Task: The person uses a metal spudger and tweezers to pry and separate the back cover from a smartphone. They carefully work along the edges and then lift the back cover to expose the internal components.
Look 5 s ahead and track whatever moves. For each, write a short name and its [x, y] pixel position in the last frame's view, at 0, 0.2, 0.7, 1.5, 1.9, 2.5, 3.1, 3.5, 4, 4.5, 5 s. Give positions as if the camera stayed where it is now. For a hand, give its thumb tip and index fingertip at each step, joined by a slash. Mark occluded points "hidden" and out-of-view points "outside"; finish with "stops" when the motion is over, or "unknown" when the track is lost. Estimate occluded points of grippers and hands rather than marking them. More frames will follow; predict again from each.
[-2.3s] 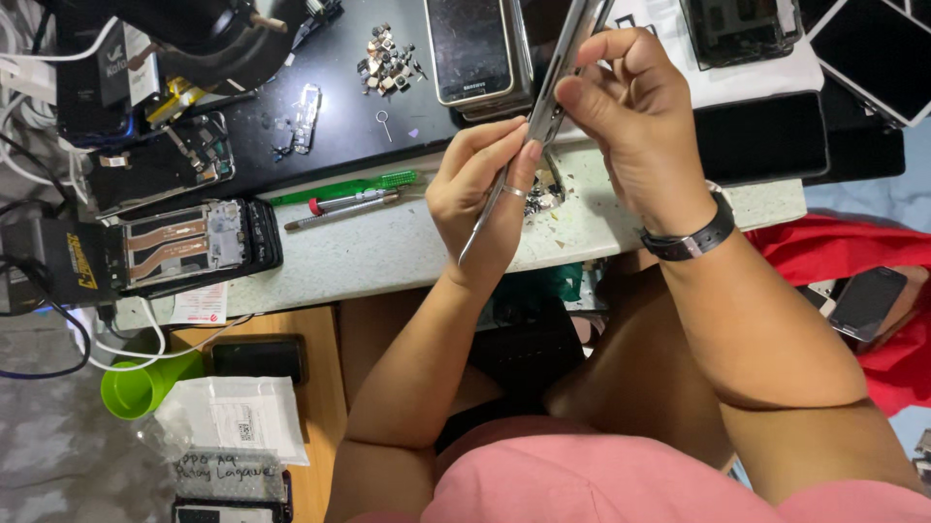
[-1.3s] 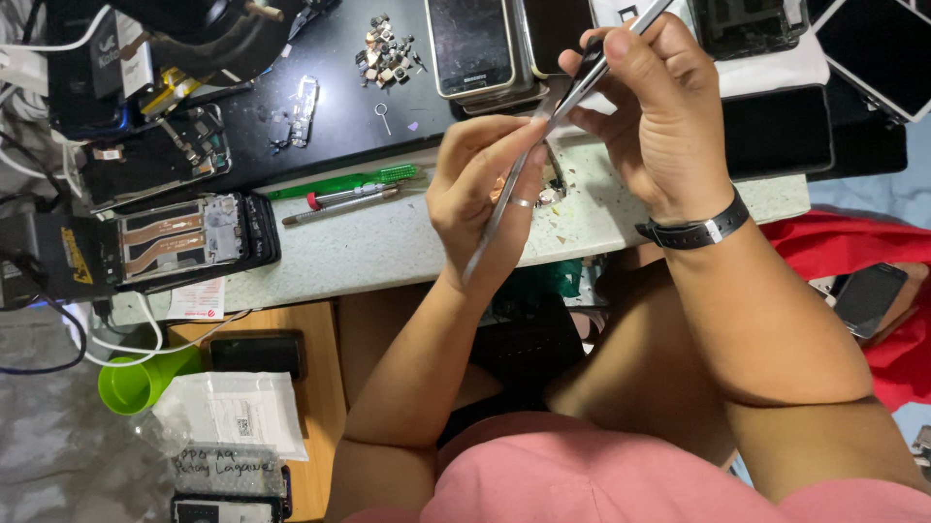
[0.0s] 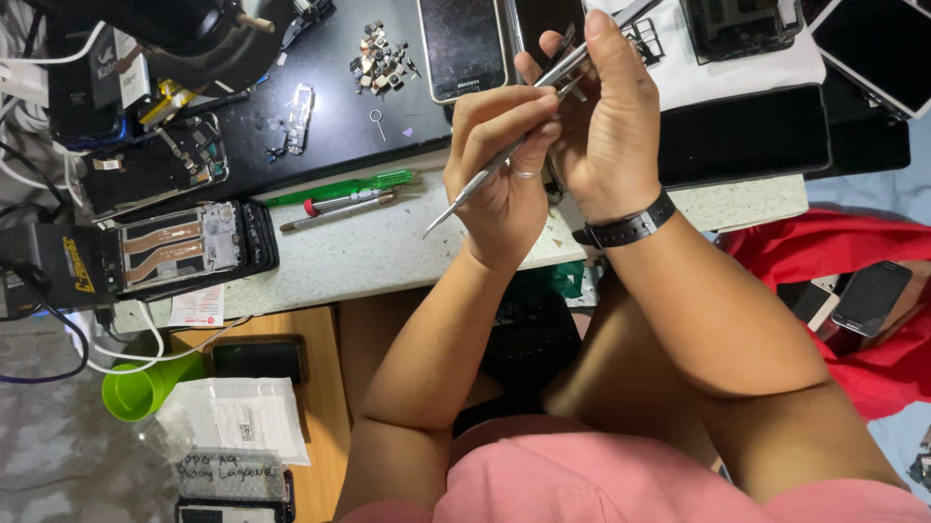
opened smartphone frame: [589, 51] [584, 53] [572, 51] [572, 51] [583, 58] [605, 57] [602, 66] [599, 63] [599, 62] [583, 68] [566, 74]
double-ended metal spudger: [492, 167] [505, 178] [477, 179] [458, 161] [475, 156] [519, 184] [530, 192] [526, 188] [507, 168] [489, 144] [470, 119]
left hand: [557, 119]/[545, 99] [565, 122]/[555, 103] [538, 123]/[526, 105] [521, 109]/[517, 92] [541, 107]/[532, 86] [594, 118]/[582, 91] [598, 125]/[588, 105] [594, 124]/[583, 104] [570, 111]/[562, 96] [544, 103]/[541, 97] [536, 98]/[526, 103]
right hand: [607, 21]/[588, 27] [606, 14]/[580, 19] [585, 13]/[563, 30] [572, 30]/[583, 36] [602, 3]/[582, 14] [643, 2]/outside [635, 6]/[597, 13] [631, 9]/[594, 10] [621, 8]/[604, 23] [603, 12]/[621, 35] [580, 31]/[600, 48]

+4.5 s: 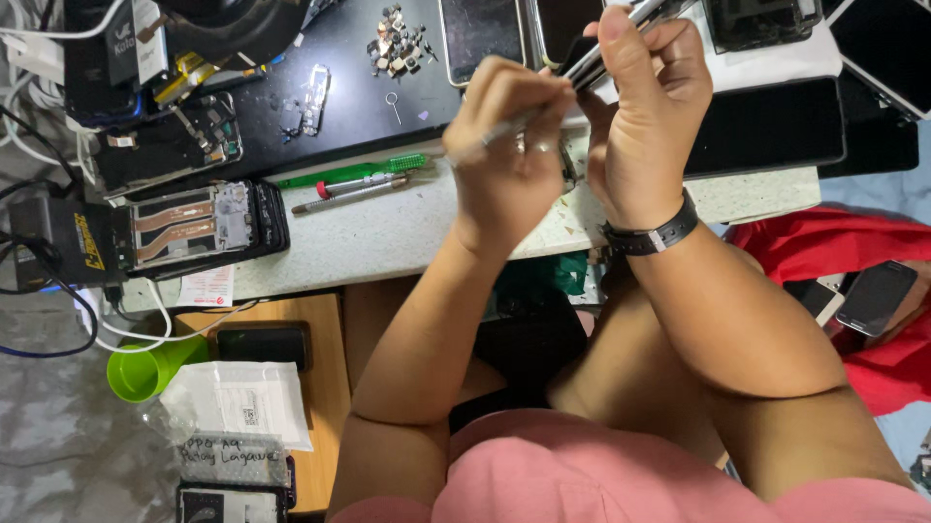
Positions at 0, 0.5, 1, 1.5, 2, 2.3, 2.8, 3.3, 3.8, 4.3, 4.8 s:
opened smartphone frame: [599, 55] [582, 61] [554, 56] [400, 177] [439, 169] [475, 168] [513, 141] [506, 140] stops
double-ended metal spudger: [502, 131] [484, 105] [460, 159] [334, 200] [422, 214] [451, 217] [480, 155] [462, 161] [439, 130] [444, 110] [447, 142]
left hand: [558, 90]/[556, 84] [550, 85]/[541, 90] [523, 112]/[520, 95] [373, 190]/[368, 187] [419, 210]/[433, 191] [457, 202]/[461, 189] [478, 160]/[492, 145] [497, 152]/[490, 147] [486, 129]/[471, 134] [494, 125]/[476, 128] [490, 134]/[478, 138]
right hand: outside/[639, 23] [599, 16]/[617, 35] [604, 51]/[586, 47] [570, 147]/[588, 124] [628, 126]/[632, 120] [614, 124]/[619, 113] [529, 138]/[510, 115] [518, 132]/[490, 112] [533, 153]/[517, 135] [529, 155]/[509, 136] [533, 155]/[515, 131]

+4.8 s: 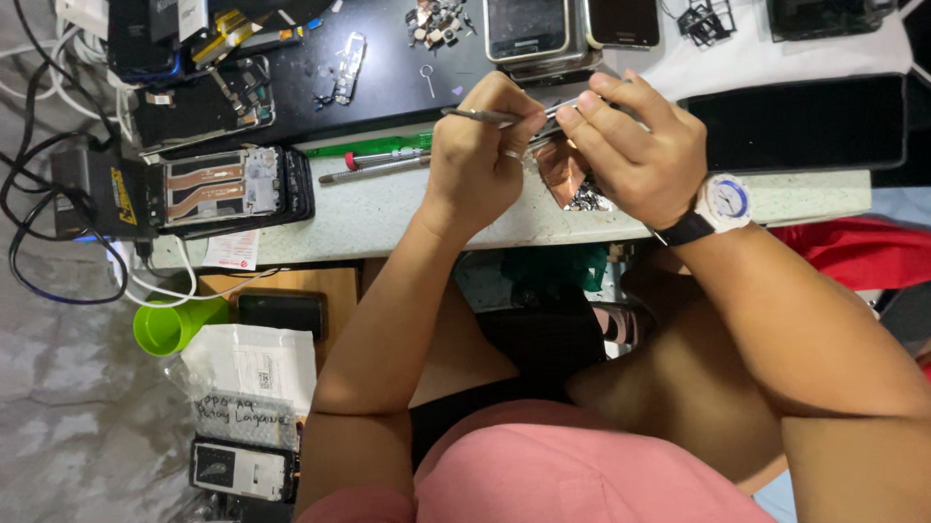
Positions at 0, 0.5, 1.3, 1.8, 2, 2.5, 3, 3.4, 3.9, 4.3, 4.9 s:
opened smartphone frame: [553, 119] [559, 120] [561, 121] [566, 121] [566, 123] [566, 133] [554, 148] [549, 153] [545, 158] [540, 159] [558, 137]
double-ended metal spudger: [495, 116] [516, 119] [510, 93] [523, 117] [524, 148] [522, 190] [539, 240] [543, 271] [543, 268] [553, 269] [566, 270]
left hand: [539, 110]/[527, 113] [536, 126]/[541, 121] [547, 107]/[532, 112] [548, 120]/[540, 118] [548, 138]/[545, 137] [550, 165]/[547, 162] [559, 195]/[558, 188] [563, 206]/[560, 206] [560, 217]/[559, 204] [567, 218]/[566, 208] [573, 217]/[574, 211]
right hand: [579, 137]/[565, 109] [567, 127]/[554, 106] [567, 120]/[558, 110] [569, 131]/[571, 120] [640, 95]/[648, 104] [823, 23]/[833, 31] [744, 43]/[741, 47] [610, 147]/[617, 128] [593, 182]/[586, 153] [582, 123]/[598, 117] [423, 152]/[426, 150]

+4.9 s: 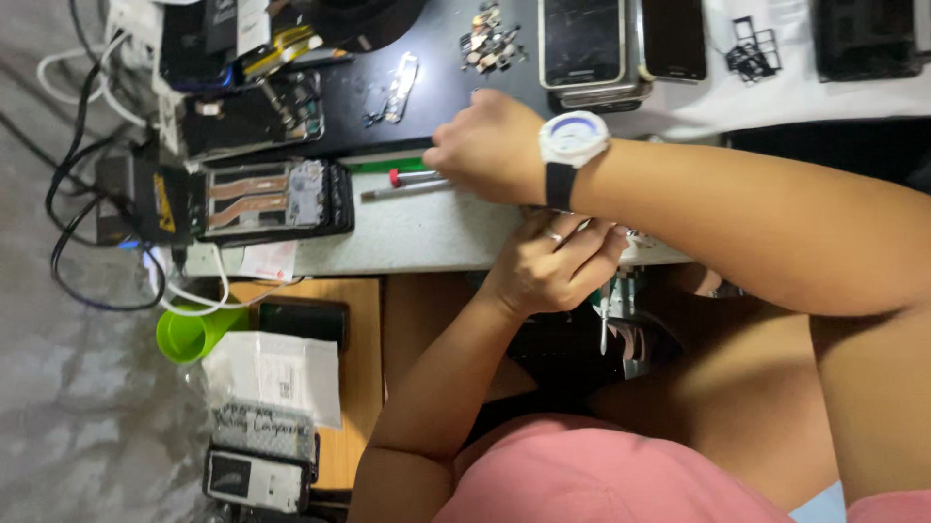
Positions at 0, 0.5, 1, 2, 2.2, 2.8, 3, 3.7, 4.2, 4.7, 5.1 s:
opened smartphone frame: [603, 165] [618, 147] [571, 205] [612, 159] [618, 159] [617, 160] [612, 161] [615, 162] [616, 156] [622, 153] [626, 141]
double-ended metal spudger: [605, 295] [607, 296] [606, 303] [556, 194] [561, 195] [554, 192] [539, 186] [562, 256] [571, 212] [584, 245] [584, 181]
silver pen-shaped tool with brass ends: [419, 189] [401, 190] [394, 172] [802, 116] [792, 127] [734, 137] [737, 137] [744, 139] [742, 133] [750, 130] [754, 120]
left hand: [613, 243]/[615, 238] [607, 245]/[612, 240] [610, 246]/[613, 236] [598, 169]/[592, 173] [607, 170]/[599, 174] [602, 168]/[594, 170] [583, 169]/[580, 165] [600, 195]/[604, 185] [586, 183]/[601, 172] [603, 201]/[610, 183] [594, 175]/[609, 160]
right hand: [460, 172]/[463, 170] [447, 176]/[449, 174] [434, 160]/[440, 149] [686, 146]/[724, 127] [675, 151]/[712, 136] [644, 147]/[673, 145] [646, 145]/[668, 144] [638, 127]/[666, 127] [644, 132]/[669, 135] [634, 109]/[662, 103] [640, 104]/[666, 103]

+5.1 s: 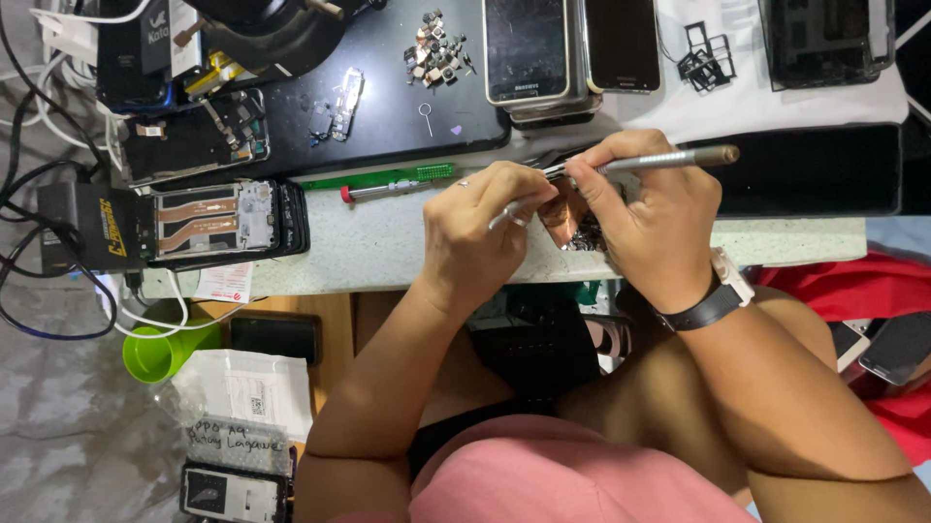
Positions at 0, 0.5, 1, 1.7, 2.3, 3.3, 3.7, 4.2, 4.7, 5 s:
opened smartphone frame: [550, 170] [552, 172] [552, 171] [546, 172] [527, 177] [525, 176] [527, 167] stops
double-ended metal spudger: [516, 206] [505, 164] [503, 156] [493, 201] [464, 261] [522, 290] [522, 282] [480, 218] [488, 261] [493, 233]
silver pen-shaped tool with brass ends: [655, 161] [653, 163] [676, 156] [672, 152] [670, 151] [661, 150] [661, 148] [648, 144] [651, 126] [651, 132]
left hand: [528, 199]/[537, 187] [534, 172]/[528, 171] [533, 165]/[524, 162] [533, 186]/[528, 181] [490, 227]/[505, 216] [528, 233]/[522, 234] [530, 217]/[527, 217] [500, 195]/[512, 183] [517, 211]/[515, 195] [510, 187]/[517, 180]
right hand: [555, 137]/[582, 134] [554, 144]/[581, 137] [568, 131]/[595, 129] [561, 136]/[597, 135] [557, 138]/[593, 137] [564, 147]/[597, 150] [559, 137]/[589, 140] [543, 126]/[576, 124] [540, 113]/[578, 109] [544, 117]/[578, 117]

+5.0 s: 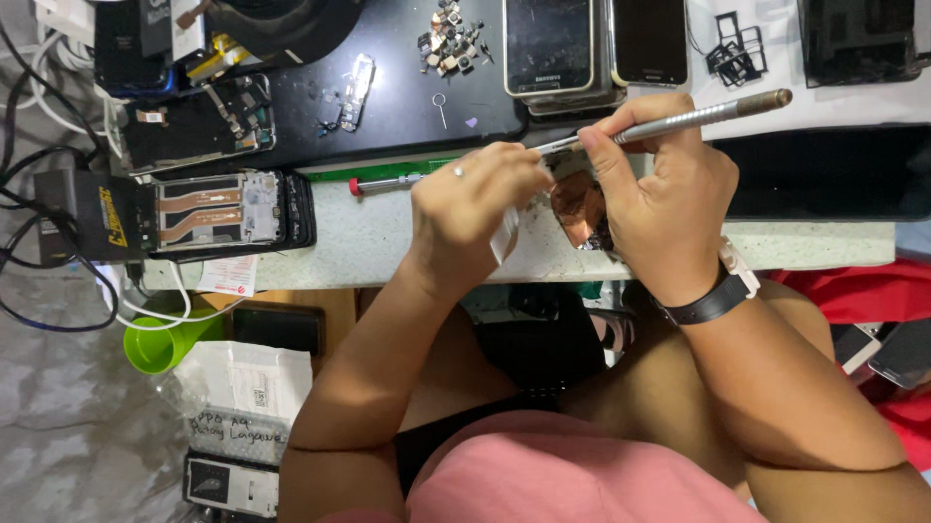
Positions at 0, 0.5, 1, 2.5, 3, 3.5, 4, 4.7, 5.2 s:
double-ended metal spudger: [508, 225] [490, 233] [504, 108] [490, 89] [507, 276] [520, 255] [489, 151] [499, 108] [505, 106]
silver pen-shaped tool with brass ends: [685, 122] [684, 123] [679, 125] [671, 108] [670, 105] [673, 100] [672, 114] [708, 99] [679, 116]
left hand: [526, 176]/[536, 170] [518, 199]/[539, 178] [540, 137]/[525, 129] [541, 124]/[512, 113] [529, 197]/[523, 198] [538, 195]/[533, 185] [502, 157]/[514, 154] [517, 142]/[516, 129] [535, 138]/[520, 125]
right hand: [569, 103]/[605, 104] [564, 100]/[608, 102] [572, 126]/[611, 128] [577, 131]/[610, 131] [581, 126]/[610, 122] [586, 124]/[614, 121] [583, 136]/[611, 136] [600, 123]/[628, 116] [576, 136]/[604, 133]

